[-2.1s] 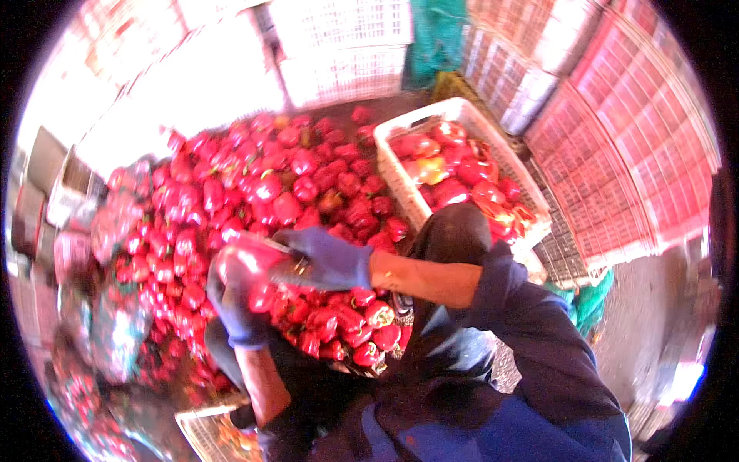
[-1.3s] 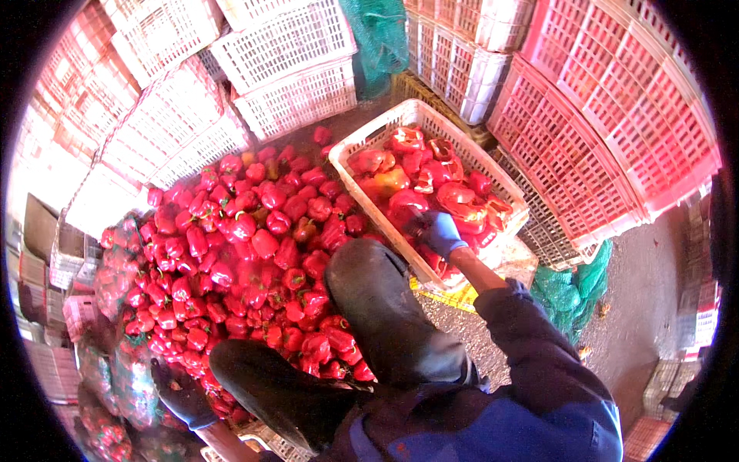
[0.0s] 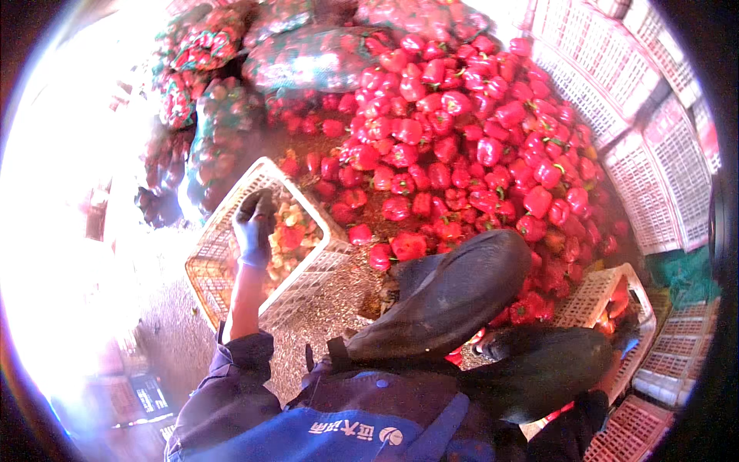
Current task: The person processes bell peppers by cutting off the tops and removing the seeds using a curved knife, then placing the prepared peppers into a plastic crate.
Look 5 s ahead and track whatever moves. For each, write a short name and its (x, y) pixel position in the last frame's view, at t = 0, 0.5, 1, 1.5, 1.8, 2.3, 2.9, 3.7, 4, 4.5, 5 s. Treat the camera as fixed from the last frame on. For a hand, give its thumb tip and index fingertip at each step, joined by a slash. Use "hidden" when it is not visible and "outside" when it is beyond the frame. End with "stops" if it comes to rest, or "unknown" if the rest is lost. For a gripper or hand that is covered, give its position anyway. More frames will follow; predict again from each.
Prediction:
curved knife: hidden (674, 234) (586, 188) (598, 197) (600, 177) (611, 199) (577, 197) (593, 200) (606, 214) (622, 208) (663, 238)
red bell pepper with a yellow patch: (409, 246) (409, 246) (410, 243) (414, 200) (563, 144) (557, 136) (543, 106) (569, 198) (574, 202) (582, 187) (639, 207)
left hand: (266, 195)/(268, 193) (399, 247)/(401, 214) (407, 253)/(416, 225) (415, 202)/(418, 197) (552, 157)/(554, 105) (561, 159)/(549, 103) (536, 115)/(531, 89) (560, 226)/(572, 160) (559, 228)/(573, 180) (557, 202)/(569, 144) (577, 200)/(580, 166)
right hand: (626, 309)/(623, 308) (677, 224)/(670, 208) (576, 192)/(573, 188) (586, 204)/(582, 203) (595, 182)/(585, 163) (596, 203)/(596, 193) (564, 215)/(570, 210) (549, 231)/(582, 188) (561, 237)/(590, 192) (577, 220)/(606, 184) (638, 218)/(649, 204)

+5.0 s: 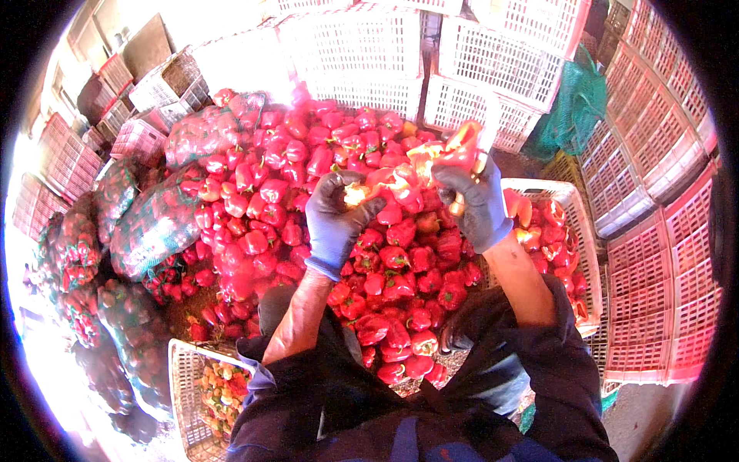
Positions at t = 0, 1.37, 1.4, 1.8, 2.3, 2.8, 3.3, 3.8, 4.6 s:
curved knife: (483, 156) (584, 147) (582, 153) (554, 142) (503, 165) (491, 160) (401, 213) (371, 234) (383, 219)
red bell pepper with a yellow patch: (436, 159) (562, 163) (573, 165) hidden hidden hidden hidden hidden hidden
red bell pepper: (335, 292) (335, 292) (335, 292) (335, 292) (335, 292) (368, 285) (333, 207) (321, 227) (360, 238)
left hand: (383, 206)/(364, 180) (251, 191)/(243, 179) (238, 196)/(229, 184) (188, 366)/(175, 350) (320, 260)/(322, 224) (378, 299)/(362, 268) (354, 236)/(316, 174) (342, 250)/(305, 199) (347, 251)/(343, 207)
right hand: (440, 171)/(448, 144) (558, 178)/(583, 144) (564, 181)/(587, 147) (531, 161)/(545, 145) (480, 174)/(496, 162) (474, 176)/(490, 162) (397, 243)/(399, 205) (371, 260)/(373, 223) (366, 256)/(365, 209)

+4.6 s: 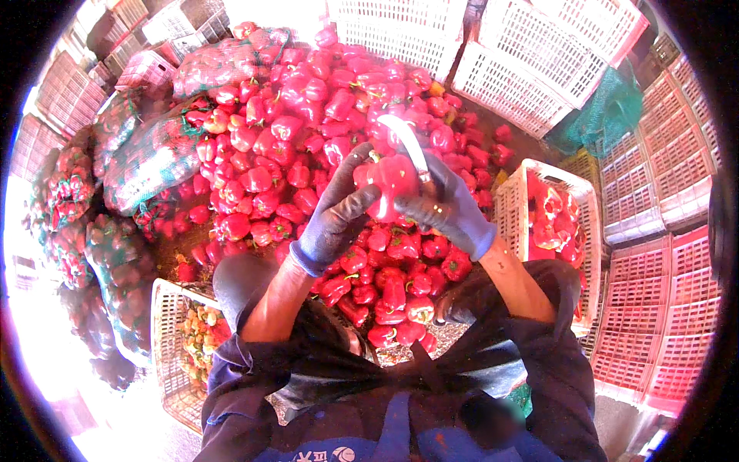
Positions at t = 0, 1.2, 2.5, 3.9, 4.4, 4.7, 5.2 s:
curved knife: (420, 167) (415, 183) (560, 217) (520, 135) (458, 141) (448, 150) (423, 158)
red bell pepper: (389, 185) (398, 221) (539, 225) hidden hidden hidden hidden
small red-orange bell pepper: hidden hidden hidden (338, 216) (404, 143) (398, 160) (383, 170)
left hand: (378, 195)/(374, 147) (388, 229)/(386, 170) (157, 222)/(148, 205) (341, 220)/(330, 207) (395, 157)/(397, 121) (393, 182)/(392, 152) (391, 191)/(374, 141)
right hand: (397, 205)/(400, 154) (402, 205)/(390, 197) (549, 220)/(560, 216) (503, 137)/(496, 137) (441, 156)/(432, 135) (421, 174)/(425, 144) (413, 168)/(404, 152)

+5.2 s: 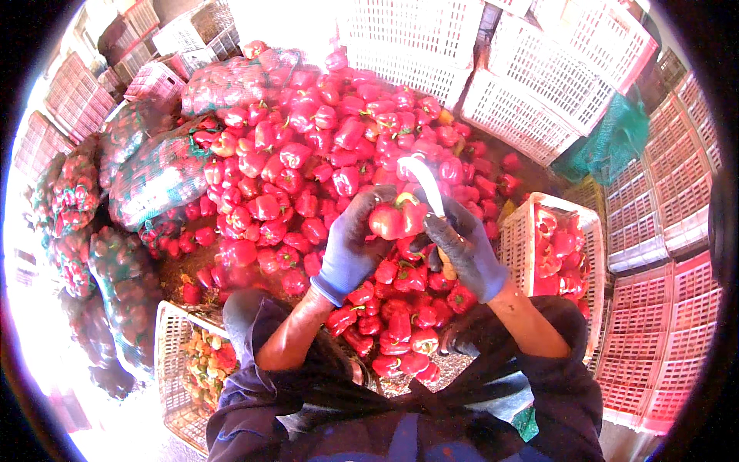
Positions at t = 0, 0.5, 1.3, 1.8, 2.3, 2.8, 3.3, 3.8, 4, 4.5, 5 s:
curved knife: (438, 208) (446, 202) (431, 212) (429, 210) (428, 232) (462, 230) (464, 210) (493, 195) (444, 223) (447, 213) (440, 227)
small red-orange bell pepper: (396, 218) (397, 215) (360, 187) (412, 227) (416, 245) (420, 269) (415, 243) (384, 215) (401, 228) (409, 226) (404, 241)
left hand: (403, 237)/(388, 187) (406, 243)/(385, 188) (333, 196)/(345, 178) (401, 234)/(401, 208) (400, 240)/(411, 226) (384, 275)/(412, 252) (409, 276)/(402, 229) (391, 232)/(397, 200) (410, 249)/(410, 204) (418, 253)/(388, 187) (408, 258)/(407, 248)
right hand: (427, 221)/(418, 199) (428, 219)/(426, 201) (420, 235)/(425, 217) (412, 243)/(418, 211) (404, 264)/(412, 233) (430, 258)/(424, 245) (437, 229)/(431, 216) (464, 202)/(464, 194) (419, 239)/(415, 216) (419, 235)/(413, 215) (416, 255)/(413, 243)

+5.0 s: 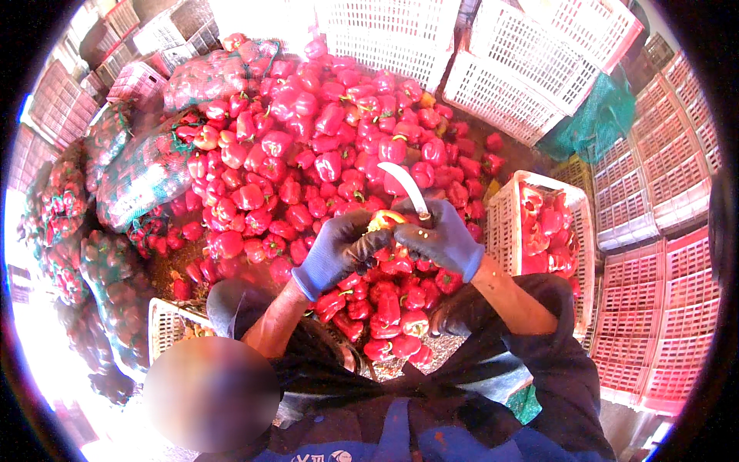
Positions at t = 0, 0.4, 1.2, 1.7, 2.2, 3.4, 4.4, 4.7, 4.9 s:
curved knife: (418, 202) (409, 205) (426, 198) (448, 181) (421, 195) hidden (554, 162) (537, 163) (519, 170)
small red-orange bell pepper: (387, 222) (392, 223) (395, 228) (416, 199) (382, 212) (557, 243) hidden hidden hidden
long red bell pepper: (387, 303) (387, 303) (387, 303) (387, 303) (387, 303) (387, 303) (387, 303) (395, 290) (414, 239)
left hand: (386, 235)/(387, 225) (391, 233)/(390, 228) (384, 241)/(381, 220) (318, 182)/(326, 174) (389, 233)/(381, 201) (312, 193)/(329, 163) (398, 311)/(380, 284) (393, 287)/(383, 271) (404, 236)/(399, 215)
right hand: (395, 232)/(392, 220) (398, 237)/(398, 206) (402, 222)/(400, 207) (415, 198)/(414, 187) (386, 219)/(387, 199) (575, 227)/(586, 209) (539, 171)/(544, 162) (523, 168)/(528, 163) (500, 176)/(509, 172)

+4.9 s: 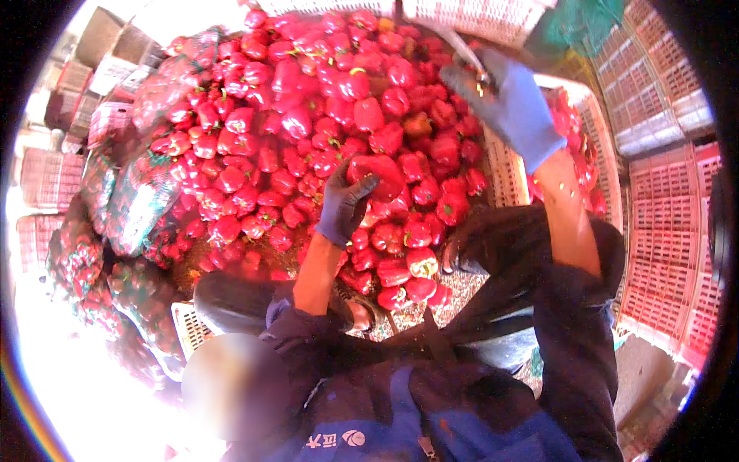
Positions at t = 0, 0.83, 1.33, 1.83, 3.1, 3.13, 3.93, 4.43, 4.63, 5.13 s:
curved knife: (473, 64) (354, 153) (332, 171) (352, 152) (384, 130) (387, 124) (622, 166) (581, 169) (581, 178) (595, 143)
long red bell pepper: (378, 178) (228, 187) (225, 198) (244, 200) (295, 174) (300, 170) (604, 165) (567, 184) hidden hidden
red bell pepper: hidden hidden hidden hidden hidden hidden (336, 231) (367, 206) (376, 198) (358, 142)
left hand: (375, 175)/(367, 153) (302, 172)/(285, 141) (297, 179)/(268, 149) (278, 178)/(278, 156) (347, 186)/(322, 147) (342, 184)/(321, 150) (158, 295)/(148, 285) (384, 208)/(389, 185) (389, 210)/(394, 194) (338, 152)/(334, 147)
right hand: (446, 77)/(465, 69) (322, 186)/(327, 141) (321, 200)/(330, 136) (324, 192)/(334, 146) (351, 154)/(358, 128) (354, 150)/(362, 123) (608, 162)/(622, 151) (566, 177)/(579, 174) (565, 179)/(580, 174) (582, 144)/(594, 136)

